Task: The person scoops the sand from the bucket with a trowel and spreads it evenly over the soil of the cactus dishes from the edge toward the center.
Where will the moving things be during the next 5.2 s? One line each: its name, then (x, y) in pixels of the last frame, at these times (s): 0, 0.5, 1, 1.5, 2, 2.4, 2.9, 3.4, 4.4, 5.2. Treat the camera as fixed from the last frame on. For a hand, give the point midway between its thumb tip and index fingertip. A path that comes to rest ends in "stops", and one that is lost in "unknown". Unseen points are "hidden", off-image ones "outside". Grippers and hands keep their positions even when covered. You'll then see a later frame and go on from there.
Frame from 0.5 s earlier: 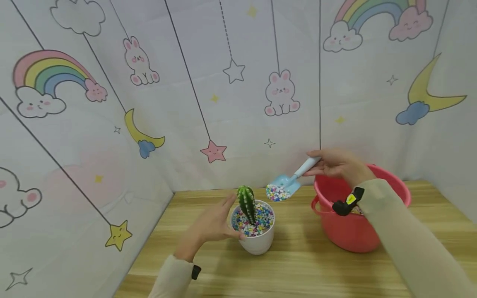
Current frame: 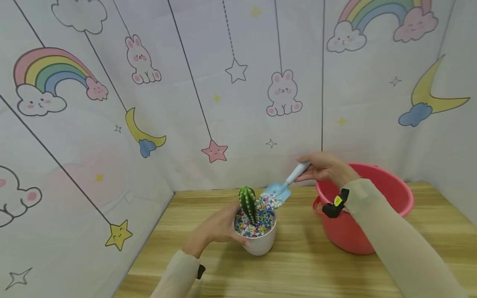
light blue trowel: (284, 187) (281, 190) (282, 191) (284, 191) (285, 190) (285, 189) (287, 188) (287, 190) (276, 193) (299, 175)
right hand: (292, 161) (287, 163) (286, 163) (288, 164) (289, 163) (289, 162) (291, 162) (289, 162) (268, 172) (299, 146)

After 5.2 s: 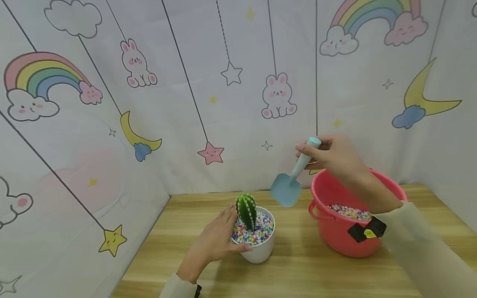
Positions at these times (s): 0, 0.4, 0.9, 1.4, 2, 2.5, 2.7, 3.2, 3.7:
light blue trowel: (293, 177) (325, 163) (351, 164) (347, 170) (342, 181) (338, 191) (340, 194) stops
left hand: (241, 223) (241, 224) (242, 223) (242, 224) (242, 224) (241, 224) (242, 224) (243, 223) (231, 209)
right hand: (293, 149) (331, 130) (353, 132) (342, 140) (333, 151) (328, 165) (327, 168) (330, 170) (340, 163)

